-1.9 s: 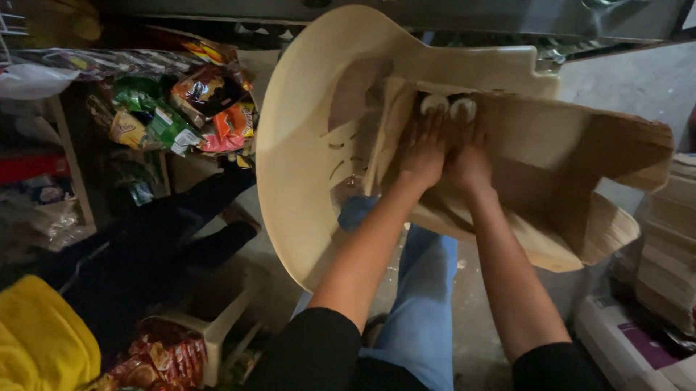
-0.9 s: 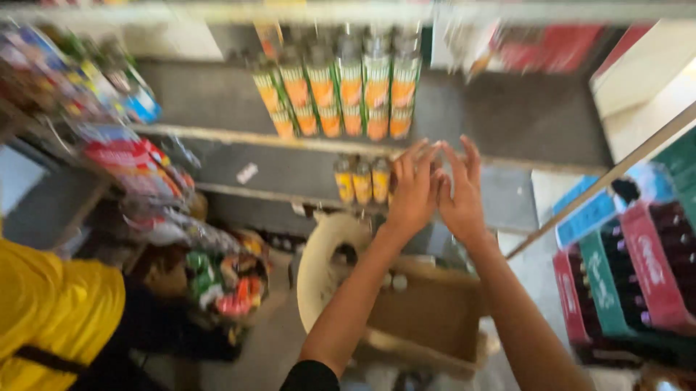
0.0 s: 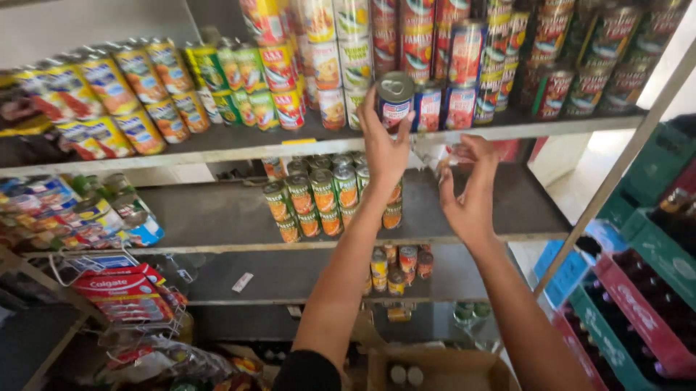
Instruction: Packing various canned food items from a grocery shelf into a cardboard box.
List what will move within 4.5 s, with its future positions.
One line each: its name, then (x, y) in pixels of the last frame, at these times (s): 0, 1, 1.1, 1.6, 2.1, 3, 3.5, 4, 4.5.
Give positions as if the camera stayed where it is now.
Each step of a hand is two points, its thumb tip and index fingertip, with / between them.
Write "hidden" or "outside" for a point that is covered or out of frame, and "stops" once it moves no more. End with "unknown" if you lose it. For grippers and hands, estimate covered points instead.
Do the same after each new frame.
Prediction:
open cardboard box: (435, 371) (435, 371) (435, 371) (435, 371) (435, 371) outside outside (425, 390) (431, 384)
small blue can: (395, 101) (466, 386) (458, 379) (432, 364) (434, 379) stops
left hand: (411, 113)/(372, 85) outside/(439, 387) outside/(429, 376) (432, 386)/(425, 356) (420, 378)/(414, 359) outside (396, 360)/(384, 349) outside/(381, 390) outside
right hand: (448, 173)/(466, 137) outside/(482, 382) (460, 383)/(466, 376) (435, 366)/(440, 346) (489, 376)/(484, 361) (494, 371)/(485, 361) outside outside/(491, 384) (478, 346)/(465, 342)

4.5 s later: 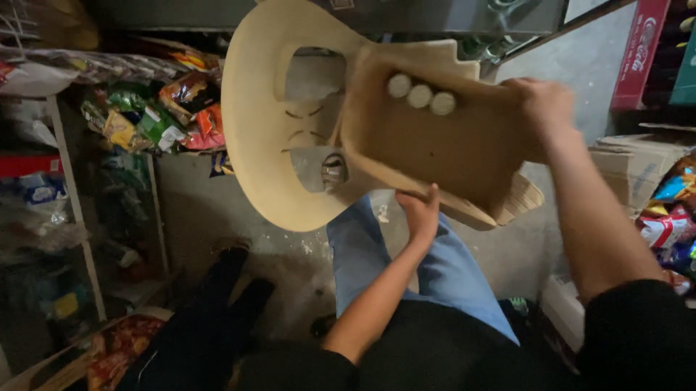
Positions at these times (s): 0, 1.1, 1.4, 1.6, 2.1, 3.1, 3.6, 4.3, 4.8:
open cardboard box: (440, 136) (446, 135) (454, 131) (445, 143) stops
small blue can: hidden hidden hidden hidden hidden hidden (485, 174) (440, 122) (426, 143)
left hand: (437, 185)/(403, 184) (424, 190)/(439, 182) (423, 192)/(439, 179) (454, 178)/(445, 143) unknown
right hand: (526, 89)/(507, 81) (521, 185)/(517, 178) (526, 169)/(580, 150) (512, 160)/(526, 130) unknown

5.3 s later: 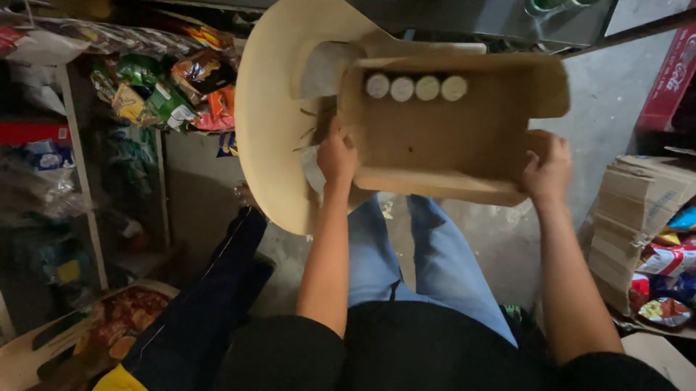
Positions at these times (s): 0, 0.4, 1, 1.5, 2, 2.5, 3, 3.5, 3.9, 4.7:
small blue can: hidden hidden hidden hidden hidden hidden (526, 91) (475, 56) (553, 52) (553, 52)
left hand: (349, 137)/(337, 114) (349, 155)/(326, 118) unknown
right hand: (536, 153)/(541, 132) (515, 165)/(514, 123) outside unknown

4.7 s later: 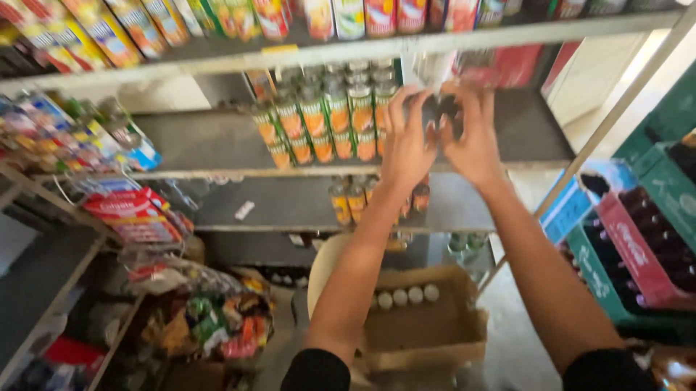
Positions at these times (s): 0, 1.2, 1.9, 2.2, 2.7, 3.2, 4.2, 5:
small blue can: (461, 13) (456, 156) (436, 254) (428, 247) (440, 241) stops
left hand: (430, 127)/(427, 88) (421, 180)/(421, 155) (427, 299)/(426, 282) (426, 287)/(423, 269) (422, 291)/(417, 272) (426, 268)/(419, 247) outside outside
right hand: (447, 123)/(450, 87) (469, 167)/(471, 132) (442, 268)/(434, 256) (427, 264)/(430, 245) (429, 294)/(420, 272) (434, 271)/(430, 254) outside outside

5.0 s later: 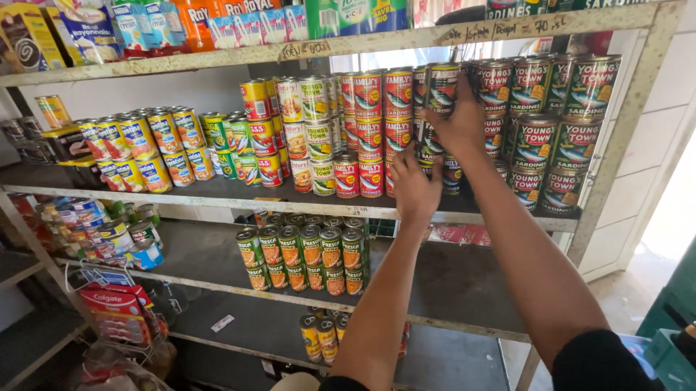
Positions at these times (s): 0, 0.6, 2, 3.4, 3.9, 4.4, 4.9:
black Family's sardine can: (442, 88) (467, 95) (473, 211) outside outside stops
black Family's sardine can: (432, 136) (449, 154) hidden hidden hidden hidden (418, 196)
left hand: (441, 159)/(411, 141) (465, 173)/(436, 147) (432, 236)/(420, 218) outside outside outside/(405, 375) (435, 211)/(434, 189)
right hand: (423, 114)/(458, 70) (447, 123)/(487, 75) (453, 229)/(498, 187) outside outside outside/(405, 385) (448, 245)/(452, 222)

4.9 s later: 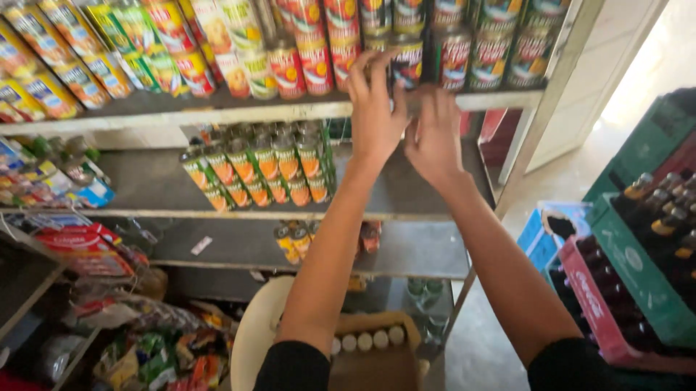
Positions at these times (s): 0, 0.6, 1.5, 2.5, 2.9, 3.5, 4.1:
black Family's sardine can: (376, 63) (363, 87) (382, 350) (357, 313) hidden hidden hidden
left hand: (398, 83)/(395, 50) (384, 93)/(343, 67) (358, 363)/(357, 339) (345, 343)/(344, 322) (360, 344)/(349, 319) (389, 174)/(390, 141) (423, 71)/(399, 32)
right hand: (414, 127)/(419, 96) (431, 150)/(424, 120) (376, 355)/(387, 336) (363, 318)/(367, 317) (362, 335)/(364, 318) (402, 171)/(392, 148) (414, 115)/(417, 97)

